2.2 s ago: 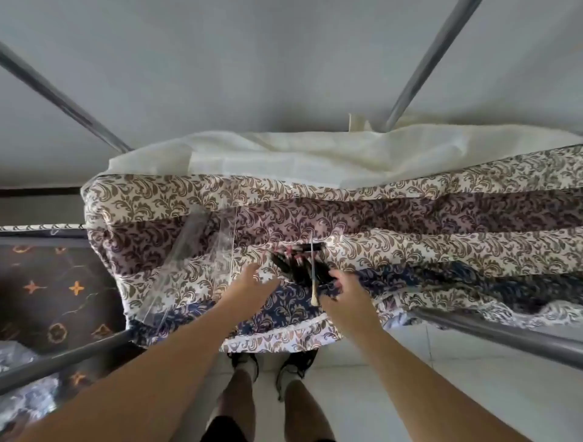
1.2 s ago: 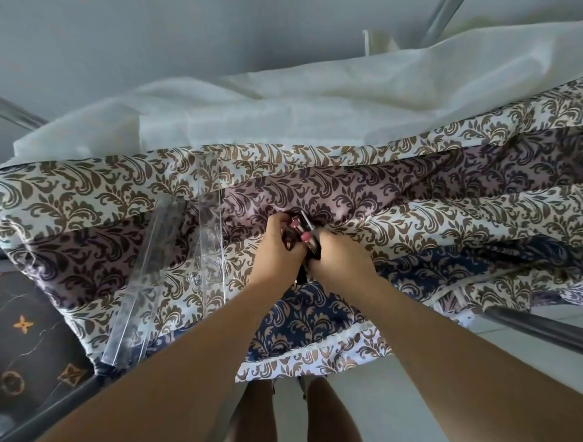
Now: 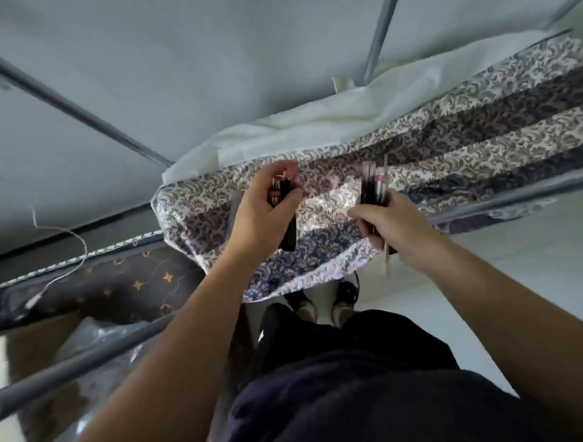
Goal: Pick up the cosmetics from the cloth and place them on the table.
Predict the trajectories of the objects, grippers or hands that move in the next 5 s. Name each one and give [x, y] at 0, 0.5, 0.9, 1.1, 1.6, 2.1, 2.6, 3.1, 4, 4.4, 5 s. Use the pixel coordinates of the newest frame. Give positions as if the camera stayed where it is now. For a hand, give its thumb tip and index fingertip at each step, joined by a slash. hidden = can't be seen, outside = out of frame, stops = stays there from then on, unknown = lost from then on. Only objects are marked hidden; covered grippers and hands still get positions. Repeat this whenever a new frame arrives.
bunch of black lipsticks: [284, 210] [347, 267] outside outside outside outside hidden hidden outside outside outside
bunch of lipsticks with a makeup brush: [375, 200] [510, 310] outside outside outside outside hidden hidden outside outside outside
left hand: [301, 192]/[299, 168] [378, 241]/[390, 205] outside outside outside unknown
right hand: [346, 213]/[358, 226] [452, 308]/[475, 328] outside outside outside outside unknown

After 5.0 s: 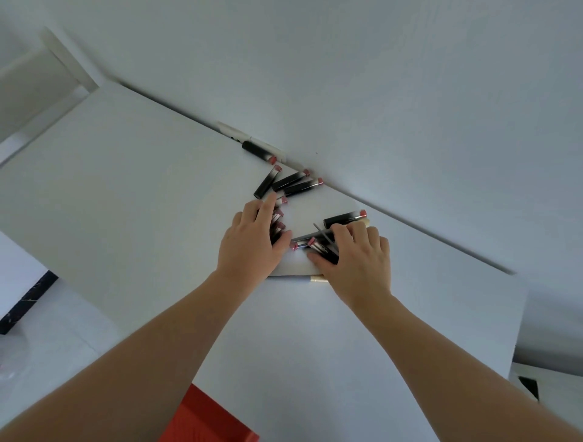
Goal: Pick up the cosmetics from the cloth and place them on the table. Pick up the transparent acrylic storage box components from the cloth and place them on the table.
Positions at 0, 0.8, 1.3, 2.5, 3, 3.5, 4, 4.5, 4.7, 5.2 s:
bunch of black lipsticks: [277, 225] [266, 240] stops
bunch of lipsticks with a makeup brush: [322, 246] [329, 258] stops
left hand: [286, 233]/[271, 195] [106, 329]/[118, 307] outside unknown
right hand: [314, 252]/[338, 235] [285, 273]/[271, 242] outside unknown

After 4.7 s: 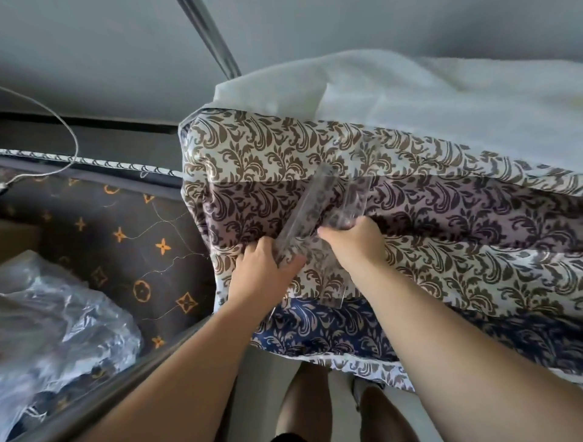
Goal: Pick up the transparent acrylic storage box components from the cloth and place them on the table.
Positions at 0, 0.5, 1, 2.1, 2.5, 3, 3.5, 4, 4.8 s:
long clear acrylic tray: [352, 219] [405, 233] hidden hidden hidden hidden hidden hidden hidden
long clear acrylic tray: [290, 230] [295, 245] hidden hidden hidden hidden hidden hidden hidden
long clear acrylic tray: [298, 233] [304, 249] hidden hidden hidden hidden hidden hidden hidden
clear acrylic side panel: [333, 241] [380, 254] hidden hidden hidden hidden hidden hidden hidden
clear acrylic side panel: [336, 245] [385, 259] hidden hidden hidden hidden hidden hidden hidden
left hand: [305, 254]/[277, 251] [323, 261]/[297, 263] unknown
right hand: [320, 226]/[337, 232] [368, 239]/[379, 235] unknown

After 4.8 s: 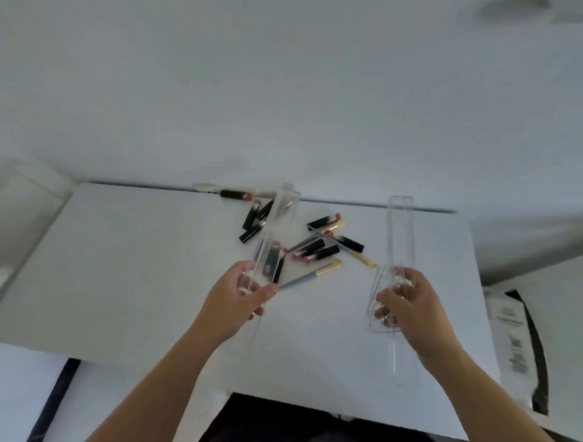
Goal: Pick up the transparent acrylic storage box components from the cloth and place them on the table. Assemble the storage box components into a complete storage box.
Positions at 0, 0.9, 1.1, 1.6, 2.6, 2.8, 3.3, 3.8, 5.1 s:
long clear acrylic tray: [404, 284] [353, 267] [348, 267] [344, 274] [357, 270] [345, 273] [361, 271] [352, 262] [277, 266]
long clear acrylic tray: [260, 269] [257, 256] [256, 258] [253, 258] [240, 268] stops
long clear acrylic tray: [268, 273] [263, 262] [263, 264] [262, 272] [254, 276] stops
clear acrylic side panel: [387, 300] [351, 269] [346, 267] [338, 262] [337, 275] [325, 287] [338, 274] [271, 248] [220, 258]
clear acrylic side panel: [391, 303] [351, 270] [345, 268] [333, 271] [339, 293] [330, 308] [330, 308] [330, 308] hidden
left hand: [274, 283]/[259, 264] [265, 268]/[254, 249] [264, 268]/[254, 248] [254, 273]/[250, 245] [320, 270]/[320, 266] [313, 266]/[316, 265] [340, 273]/[353, 259] [263, 244]/[273, 243] [233, 262]/[242, 222]
right hand: [381, 295]/[386, 272] [334, 265]/[355, 245] [330, 262]/[351, 244] [326, 269]/[341, 252] [338, 261]/[353, 248] [331, 268]/[345, 248] [348, 265]/[361, 245] [347, 268]/[358, 240] [289, 289]/[289, 255]

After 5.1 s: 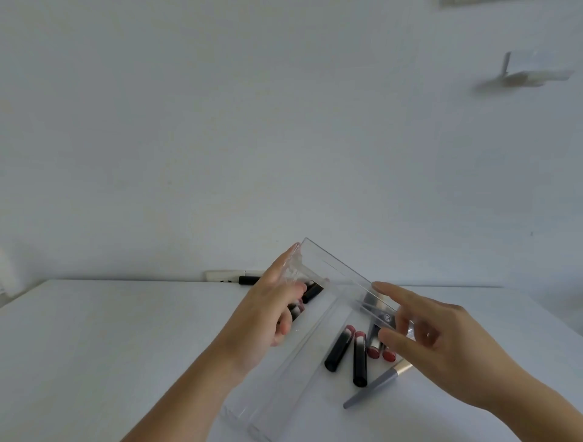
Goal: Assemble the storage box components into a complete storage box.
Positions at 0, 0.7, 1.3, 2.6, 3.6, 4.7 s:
long clear acrylic tray: [364, 296] [359, 298] [347, 312] [315, 225] [341, 253] [349, 266]
clear acrylic side panel: [291, 275] [280, 272] [269, 282] [243, 311] [252, 313] [258, 310]
clear acrylic side panel: hidden hidden hidden [458, 308] [431, 282] [450, 288]
left hand: [302, 292]/[309, 244] [294, 262]/[298, 241] [282, 265]/[288, 265] [232, 271]/[255, 282] [250, 273]/[266, 280] [250, 270]/[266, 275]
right hand: [388, 338]/[375, 285] [383, 340]/[369, 290] [368, 360]/[353, 298] [444, 298]/[464, 307] [437, 293]/[456, 282] [433, 296]/[434, 250]

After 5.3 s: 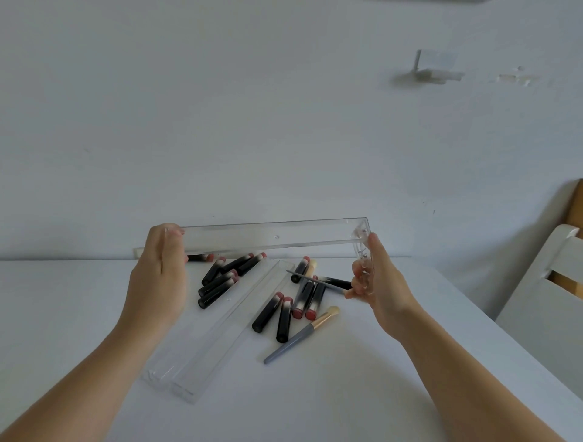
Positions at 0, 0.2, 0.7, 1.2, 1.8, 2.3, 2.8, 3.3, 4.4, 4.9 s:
long clear acrylic tray: [270, 236] [276, 240] [283, 242] [258, 260] [238, 321] [237, 324] [237, 326] [235, 326] [220, 327] [223, 320]
long clear acrylic tray: [210, 323] [210, 323] [210, 323] [210, 323] [210, 323] [210, 323] [210, 323] [201, 325] [223, 276] [229, 229]
clear acrylic side panel: hidden hidden hidden [136, 310] [103, 389] [89, 395] [88, 398] [85, 403] [68, 407] [77, 401]
clear acrylic side panel: [363, 258] [365, 265] [371, 263] [363, 297] [353, 361] [346, 365] [339, 369] [335, 369] [326, 367] [331, 357]
left hand: [170, 235]/[188, 238] [177, 236]/[193, 240] [186, 238]/[203, 243] [152, 251]/[169, 255] [123, 316]/[138, 330] [132, 306]/[142, 306] [137, 321]/[152, 308] [138, 325]/[149, 316] [121, 329]/[130, 313] [126, 320]/[133, 302]
right hand: [367, 236]/[346, 251] [371, 239]/[349, 234] [375, 234]/[357, 238] [355, 254]/[336, 254] [343, 315]/[342, 330] [305, 275]/[306, 277] [263, 296]/[241, 282] [203, 322]/[191, 313] [215, 292]/[201, 279] [225, 238]/[223, 221]

